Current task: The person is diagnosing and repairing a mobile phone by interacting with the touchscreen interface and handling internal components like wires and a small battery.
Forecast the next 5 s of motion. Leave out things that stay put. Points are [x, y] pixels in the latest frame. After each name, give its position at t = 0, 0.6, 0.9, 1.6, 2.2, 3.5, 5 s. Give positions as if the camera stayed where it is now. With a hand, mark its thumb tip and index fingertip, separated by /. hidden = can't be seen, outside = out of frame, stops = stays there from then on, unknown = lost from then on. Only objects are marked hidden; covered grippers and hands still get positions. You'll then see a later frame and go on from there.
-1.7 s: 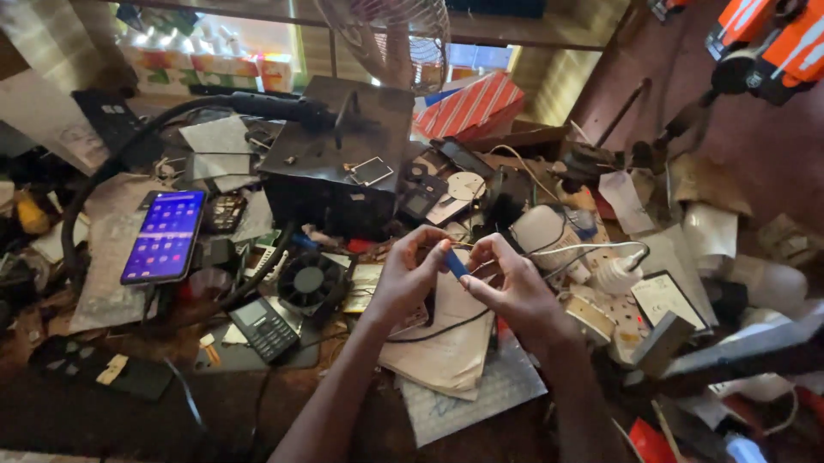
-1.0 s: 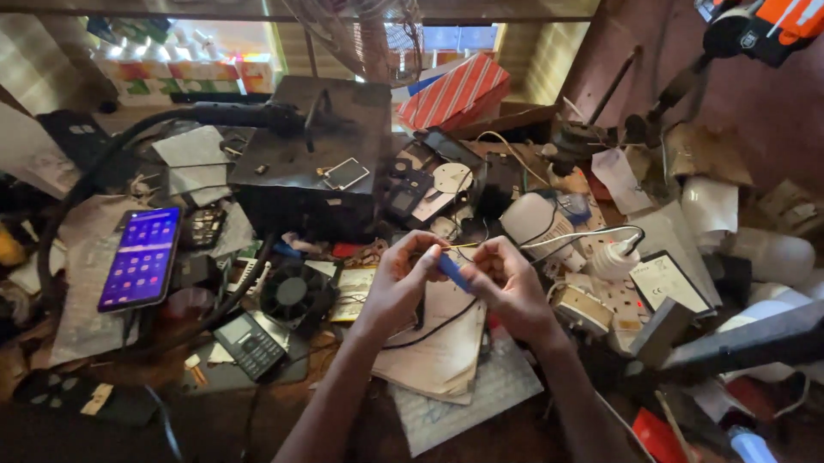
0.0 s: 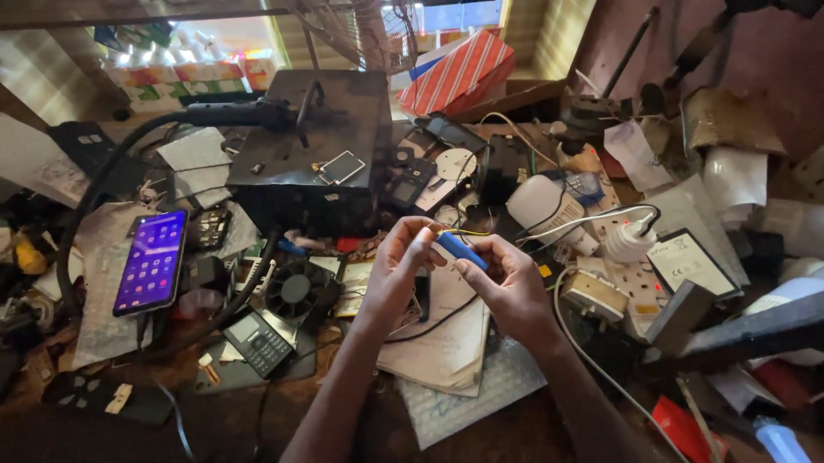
blue cylindrical battery with wires: [461, 251] [459, 262] [466, 260] [471, 263] [467, 257] [473, 255] [490, 255]
left hand: [427, 231]/[439, 224] [447, 239]/[446, 229] [447, 243]/[445, 234] [448, 250]/[446, 244] [425, 235]/[429, 233] [435, 272]/[409, 218] [428, 278]/[407, 237]
right hand: [455, 263]/[456, 253] [444, 273]/[452, 263] [455, 266]/[460, 251] [459, 270]/[462, 255] [462, 260]/[467, 246] [467, 261]/[474, 250] [484, 260]/[492, 246]

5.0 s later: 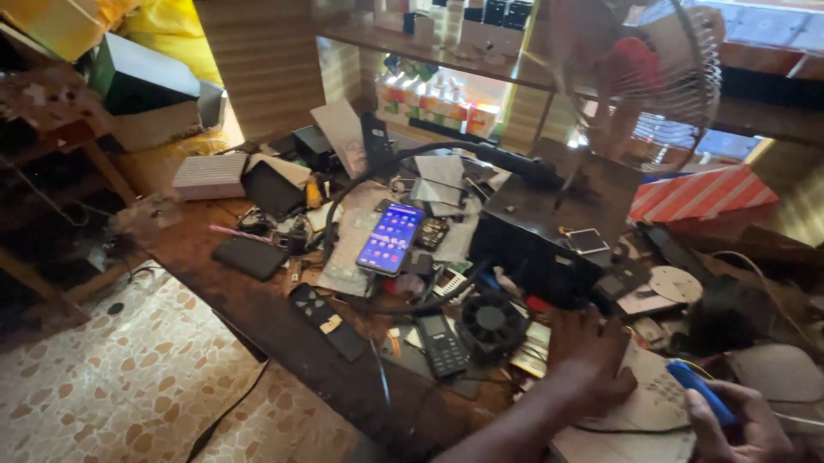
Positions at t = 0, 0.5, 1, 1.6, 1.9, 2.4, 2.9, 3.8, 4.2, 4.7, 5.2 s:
blue cylindrical battery with wires: [700, 392] [711, 394] [718, 393] [719, 391] [713, 389] [701, 390] [710, 385] [714, 387] [717, 388] [708, 389] [701, 390]
left hand: [625, 377]/[615, 326] [644, 331]/[650, 333] [651, 330]/[664, 339] [627, 309]/[641, 310] [640, 315]/[652, 315] [666, 335]/[671, 336] [664, 335]/[671, 337] [609, 366]/[604, 339] [585, 369]/[581, 340] [607, 358]/[621, 336] [647, 357]/[681, 355]
right hand: [693, 394]/[705, 384] [697, 393]/[695, 383] [712, 400]/[717, 392] [712, 397]/[719, 387] [707, 393]/[714, 385] [696, 388]/[705, 381] [710, 387]/[710, 383] [710, 392]/[715, 385] [710, 393]/[716, 386] [704, 392]/[710, 384] [698, 389]/[702, 378]

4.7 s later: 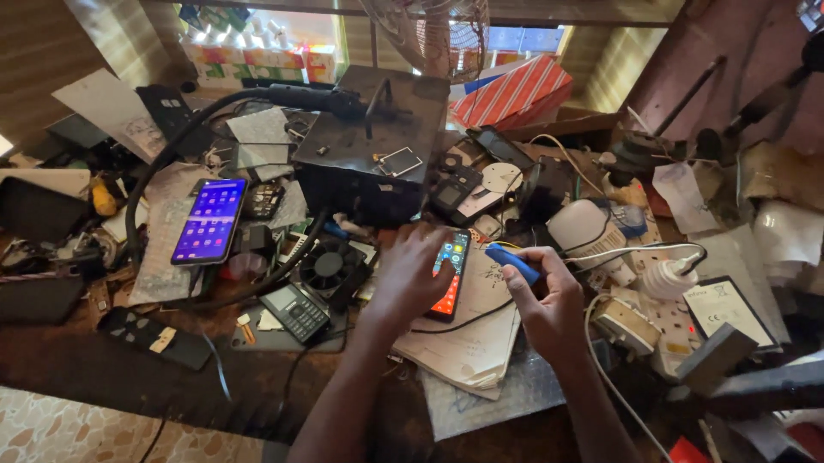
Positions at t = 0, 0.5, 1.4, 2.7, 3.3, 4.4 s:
blue cylindrical battery with wires: [512, 264] [508, 267] [501, 281] [507, 279] [539, 261] [558, 256]
black smartphone with purple home screen: [210, 220] [210, 220] [210, 220] [215, 213] [447, 225] [461, 204]
left hand: [444, 267]/[449, 243] [459, 255]/[484, 243] [421, 225]/[428, 227] [254, 234]/[186, 195] [474, 274]/[417, 221] [492, 231]/[439, 195]
right hand: [509, 268]/[515, 259] [504, 267]/[508, 256] [498, 288]/[503, 272] [505, 287]/[513, 274] [539, 268]/[547, 262] [559, 262]/[560, 260]

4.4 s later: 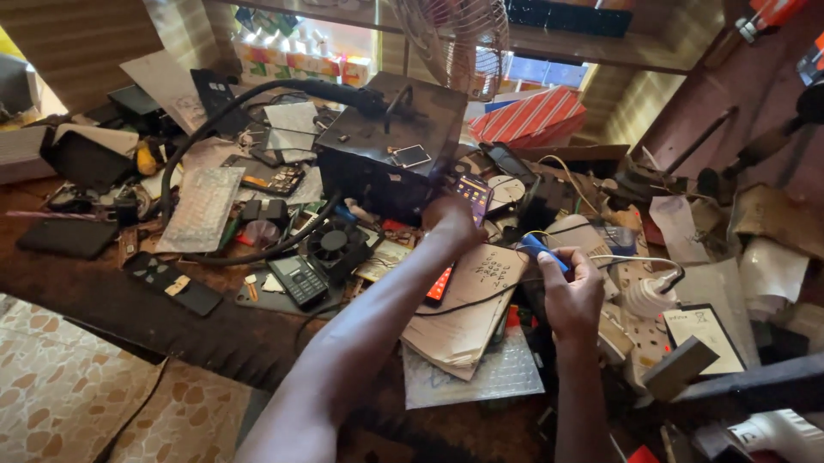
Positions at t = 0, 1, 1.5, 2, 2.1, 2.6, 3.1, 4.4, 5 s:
blue cylindrical battery with wires: [545, 253] [538, 254] [540, 254] [537, 254] [537, 253] [537, 254] [534, 255] [475, 260] [475, 298]
black smartphone with purple home screen: [466, 206] [485, 187] [491, 173] [493, 174] [493, 174] [481, 181] [471, 202] [463, 207] [463, 207]
left hand: [492, 234]/[447, 196] [496, 218]/[469, 168] [504, 204]/[475, 159] [508, 204]/[477, 157] [509, 205]/[476, 157] [500, 215]/[466, 163] [494, 216]/[453, 173] [455, 254]/[460, 242] [465, 268]/[469, 264]
right hand: [544, 259]/[546, 257] [539, 259]/[540, 260] [540, 257]/[541, 257] [538, 258]/[539, 258] [537, 258]/[539, 258] [537, 258]/[539, 258] [535, 259]/[537, 259] [474, 269]/[477, 264] [473, 318]/[473, 320]

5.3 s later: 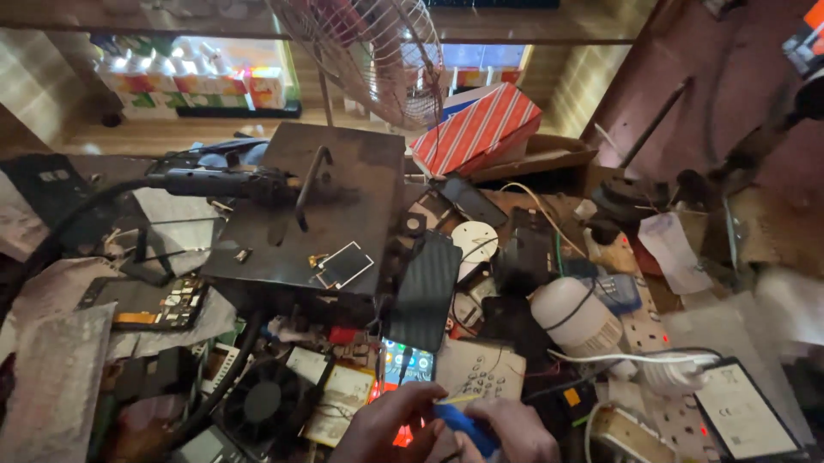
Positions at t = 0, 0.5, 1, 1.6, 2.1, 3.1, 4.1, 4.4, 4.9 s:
blue cylindrical battery with wires: [466, 428] [461, 432] [468, 437] [468, 443] [465, 443] [458, 446] [461, 443] [457, 439] [456, 435]
left hand: [439, 419]/[443, 395] [434, 426]/[431, 397] [429, 428]/[434, 399] [418, 425]/[422, 439] [415, 411]/[413, 425] [407, 408]/[403, 429] [433, 434]/[431, 420] [427, 420]/[424, 396] [428, 414]/[422, 394]
right hand: [463, 434]/[461, 411] [446, 446]/[456, 417] [453, 450]/[465, 425] [459, 446]/[466, 431] [453, 452]/[463, 437] [450, 460]/[463, 449] outside/[461, 452] outside/[469, 448] outside/[474, 448]

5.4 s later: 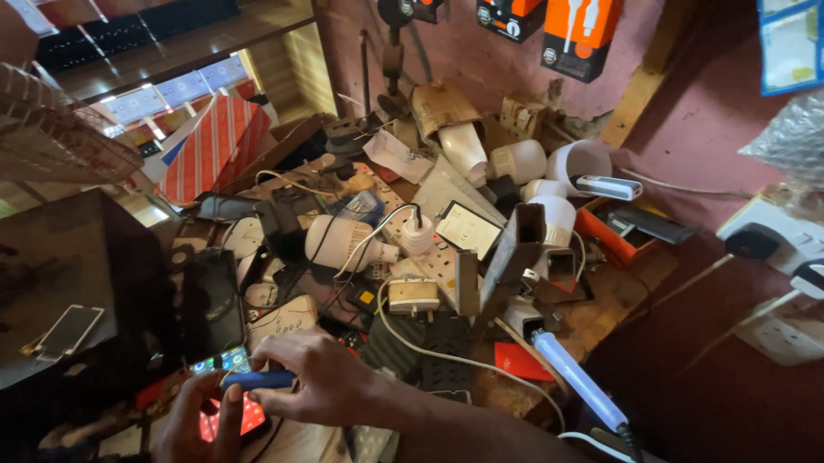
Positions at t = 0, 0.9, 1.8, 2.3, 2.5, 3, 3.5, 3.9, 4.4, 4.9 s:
blue cylindrical battery with wires: [259, 381] [244, 375] [237, 388] [237, 392] [239, 392] [242, 392] stops
left hand: [234, 387]/[229, 380] [212, 395]/[216, 380] [209, 407]/[215, 391] [215, 405]/[219, 391] [216, 404]/[220, 389] [229, 402]/[227, 386] [232, 402]/[229, 388] [231, 404]/[230, 392] [225, 406]/[220, 391] [221, 411]/[216, 397]
right hand: [251, 398]/[258, 374] [262, 390]/[260, 352] [260, 394]/[257, 380] [255, 401]/[260, 385] [256, 399]/[263, 384] [269, 360]/[257, 362] [262, 372]/[263, 368] [264, 362]/[275, 369] [274, 360]/[281, 363] [277, 358]/[282, 362]

